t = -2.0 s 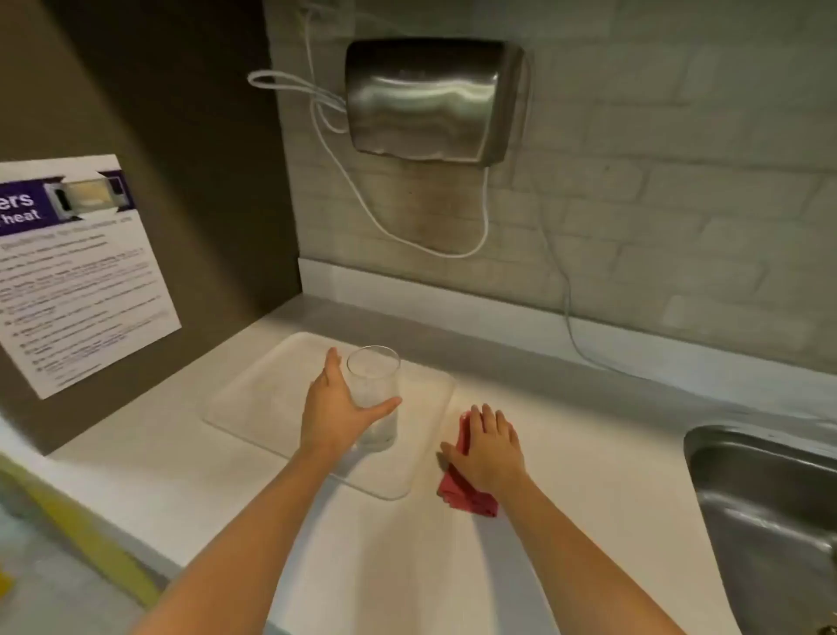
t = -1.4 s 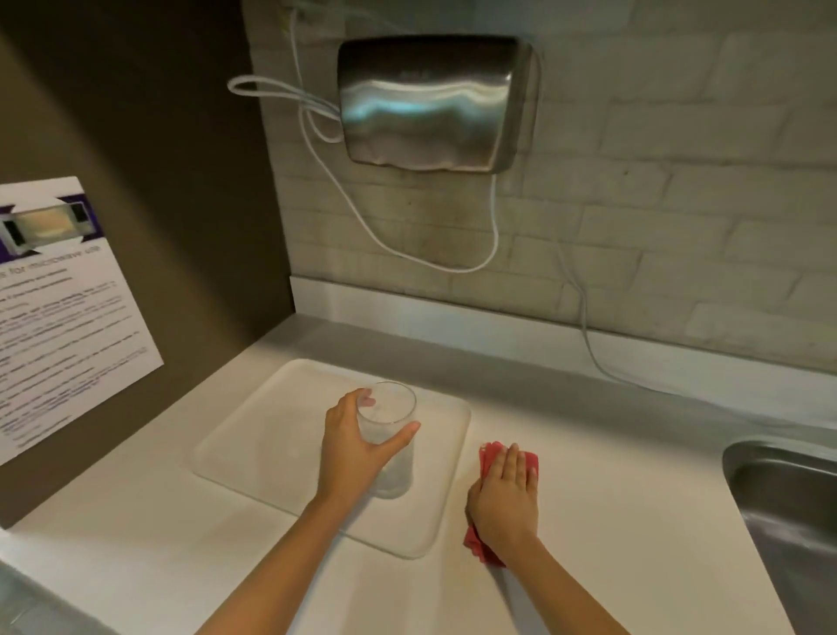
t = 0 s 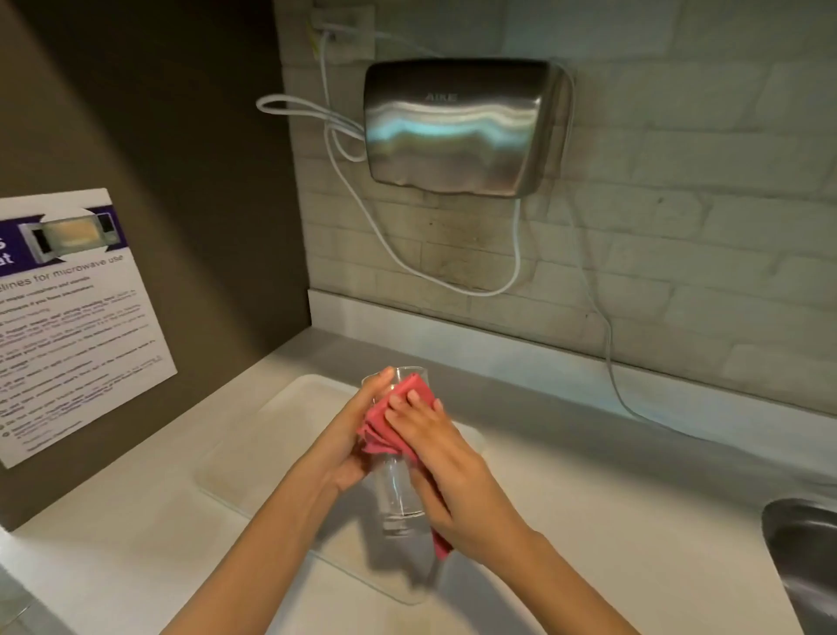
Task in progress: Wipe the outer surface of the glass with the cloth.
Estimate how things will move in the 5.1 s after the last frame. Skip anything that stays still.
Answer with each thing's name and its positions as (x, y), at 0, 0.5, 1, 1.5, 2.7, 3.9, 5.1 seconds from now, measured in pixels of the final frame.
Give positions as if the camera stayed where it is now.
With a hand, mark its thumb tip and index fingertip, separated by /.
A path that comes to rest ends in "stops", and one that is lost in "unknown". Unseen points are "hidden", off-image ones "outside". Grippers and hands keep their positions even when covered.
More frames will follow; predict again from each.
clear drinking glass: (399, 453) (403, 472) (395, 464) (385, 463) (375, 449) (364, 457) (380, 456)
red cloth: (408, 439) (401, 440) (402, 440) (403, 459) (416, 500) (377, 512) (393, 408)
left hand: (400, 374)/(428, 391) (388, 382)/(423, 402) (374, 378)/(421, 402) (360, 377)/(413, 403) (338, 372)/(390, 388) (341, 407)/(394, 432) (359, 395)/(412, 407)
right hand: (402, 454)/(389, 403) (394, 446)/(370, 406) (402, 439)/(381, 397) (403, 451)/(388, 405) (388, 501)/(408, 432) (391, 515)/(373, 477) (404, 427)/(396, 369)

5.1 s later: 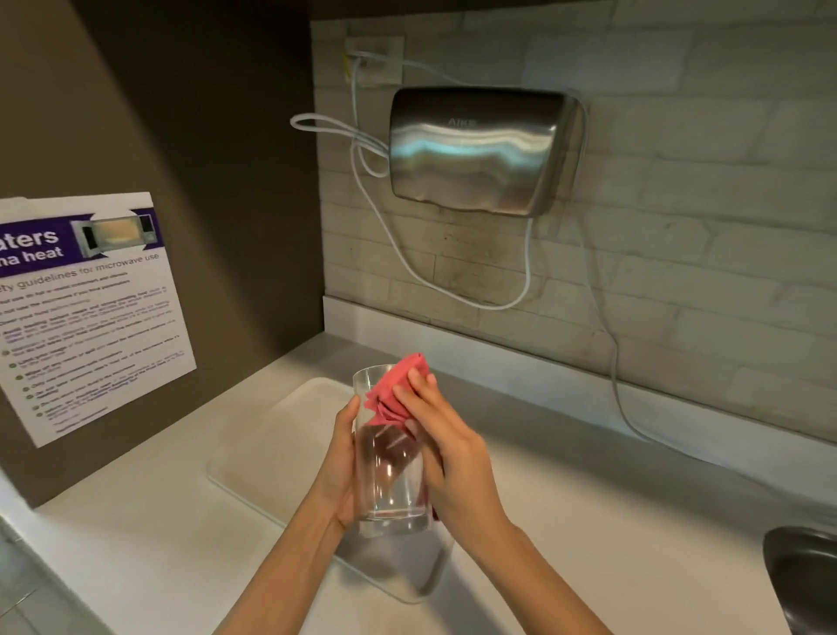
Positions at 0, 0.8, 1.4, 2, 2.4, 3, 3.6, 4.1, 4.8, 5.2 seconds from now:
clear drinking glass: (390, 453) (368, 442) (379, 442) (409, 375) (400, 441) (397, 441) (398, 454) (399, 455) (399, 446) (397, 438)
red cloth: (405, 406) (381, 493) (391, 500) (411, 435) (405, 498) (407, 502) (429, 457) (424, 464) (416, 502) (410, 473)
left hand: (373, 394)/(421, 409) (340, 394)/(392, 411) (351, 390)/(410, 410) (419, 370)/(401, 361) (394, 412)/(422, 431) (377, 408)/(419, 427) (378, 417)/(419, 433) (379, 422)/(418, 434) (382, 414)/(413, 428) (408, 410)/(424, 424)
right hand: (413, 427)/(409, 370) (384, 519)/(359, 485) (363, 547)/(374, 474) (412, 443)/(407, 409) (395, 517)/(388, 468) (403, 498)/(394, 446) (423, 441)/(422, 393) (414, 460)/(411, 406) (405, 501)/(409, 447) (400, 473)/(402, 419)

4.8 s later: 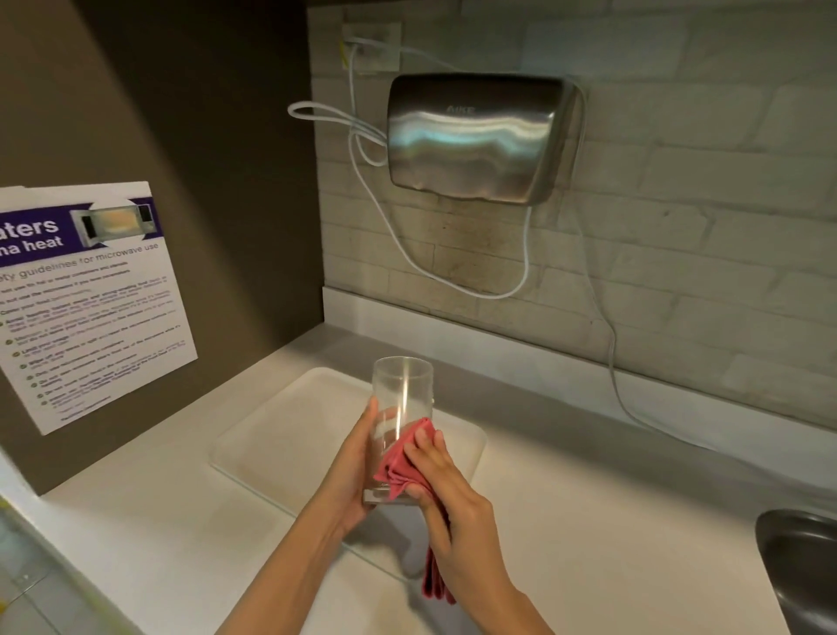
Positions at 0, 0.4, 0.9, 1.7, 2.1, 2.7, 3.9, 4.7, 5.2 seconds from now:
clear drinking glass: (399, 431) (397, 423) (378, 433) (376, 422) (384, 417) (382, 414) (374, 403) (383, 395) (370, 396)
red cloth: (416, 484) (410, 457) (393, 492) (399, 483) (392, 453) (400, 478) (405, 441) (390, 429) (448, 485)
left hand: (382, 400)/(413, 414) (408, 396)/(424, 410) (364, 398)/(406, 429) (354, 389)/(386, 398) (363, 387)/(402, 405) (359, 380)/(396, 389) (370, 372)/(393, 384) (388, 368)/(412, 398) (355, 368)/(385, 385)
right hand: (405, 483)/(409, 431) (400, 457)/(401, 404) (398, 501)/(382, 464) (397, 478)/(381, 438) (398, 478)/(367, 435) (406, 487)/(385, 450) (399, 438)/(395, 393) (375, 457)/(375, 405) (450, 456)/(435, 421)

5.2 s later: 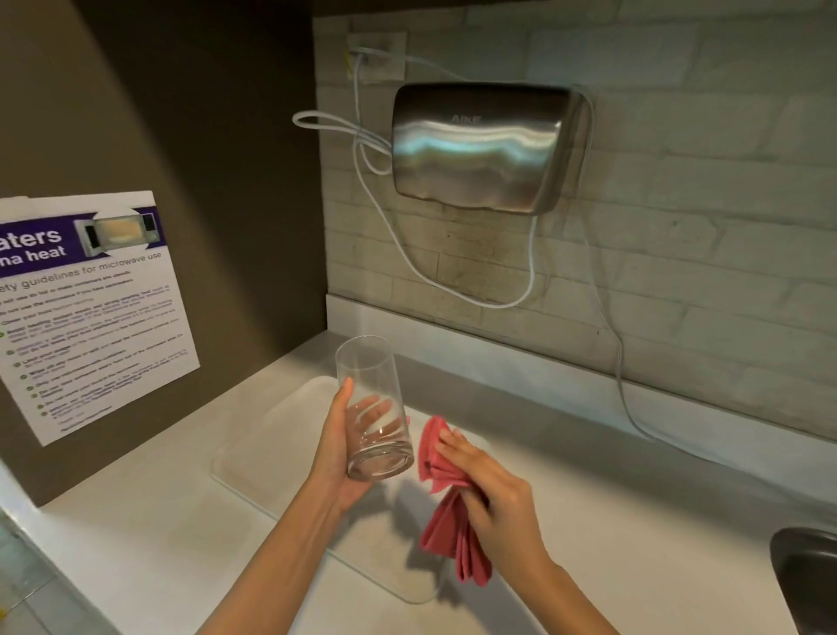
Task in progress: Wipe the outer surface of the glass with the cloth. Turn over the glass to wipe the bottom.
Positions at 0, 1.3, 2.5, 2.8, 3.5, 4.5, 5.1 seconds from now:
clear drinking glass: (373, 408) (410, 434) (405, 422) (401, 438) (414, 447) (423, 407) (406, 418)
red cloth: (452, 503) (440, 429) (422, 475) (421, 492) (423, 389) (466, 426) (455, 412)
left hand: (358, 381)/(389, 397) (401, 406)/(424, 405) (408, 393)/(418, 411) (392, 409)/(422, 434) (399, 407)/(431, 425) (425, 368)/(477, 400) (413, 380)/(456, 404)
right hand: (455, 472)/(439, 436) (439, 412)/(421, 373) (421, 471)/(416, 423) (417, 500)/(401, 455) (429, 410)/(414, 370) (480, 433)/(471, 375) (448, 438)/(435, 391)

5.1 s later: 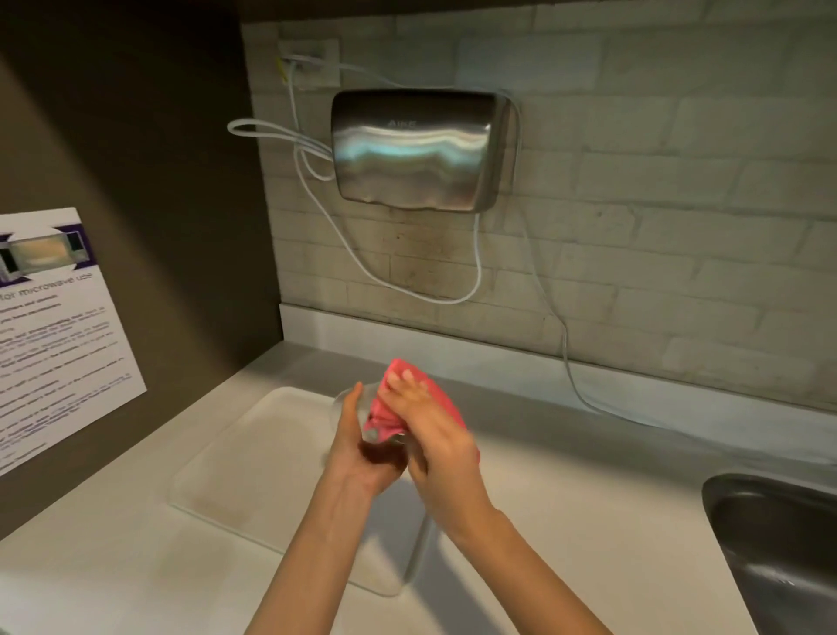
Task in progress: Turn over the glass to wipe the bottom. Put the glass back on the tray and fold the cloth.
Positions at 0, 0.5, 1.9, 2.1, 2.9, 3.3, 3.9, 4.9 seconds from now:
clear drinking glass: (368, 416) (354, 399) (369, 408) (393, 422) (379, 414) (381, 419) (350, 413) (384, 421)
red cloth: (413, 405) (398, 472) (406, 505) (415, 515) (426, 460) (388, 451) (387, 495) (482, 474)
left hand: (371, 379)/(414, 397) (349, 365)/(394, 396) (343, 375)/(386, 386) (402, 392)/(370, 396) (371, 407)/(397, 411) (360, 391)/(403, 406) (341, 393)/(366, 395) (411, 440)/(377, 397)
right hand: (409, 431)/(392, 387) (410, 474)/(393, 429) (414, 441)/(405, 421) (427, 453)/(419, 439) (436, 408)/(425, 387) (395, 457)/(368, 429) (400, 480)/(365, 450) (487, 413)/(474, 409)

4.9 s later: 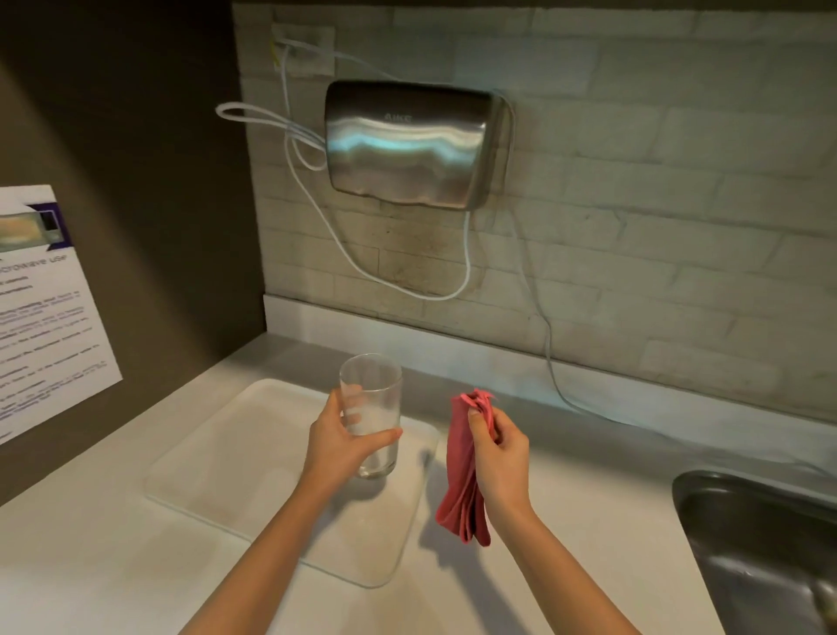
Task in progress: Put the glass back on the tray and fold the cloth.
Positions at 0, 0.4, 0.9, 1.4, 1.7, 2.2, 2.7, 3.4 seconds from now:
clear drinking glass: (371, 415) (364, 437) (361, 451) stops
red cloth: (467, 469) (477, 491) (462, 537) (450, 538) (452, 528) (456, 506) (454, 526) (457, 545)
left hand: (398, 434)/(364, 391) (388, 457)/(358, 420) (383, 480)/(360, 434) (388, 444)/(343, 385) (460, 486)/(469, 474) (459, 460)/(473, 462) (455, 448)/(461, 459) (462, 513)/(467, 491)
right hand: (474, 409)/(461, 405) (487, 432)/(476, 426) (484, 478)/(473, 467) (477, 477)/(461, 467) (469, 473)/(458, 453) (482, 489)/(489, 463) (446, 570)/(448, 538) (455, 563)/(464, 544)

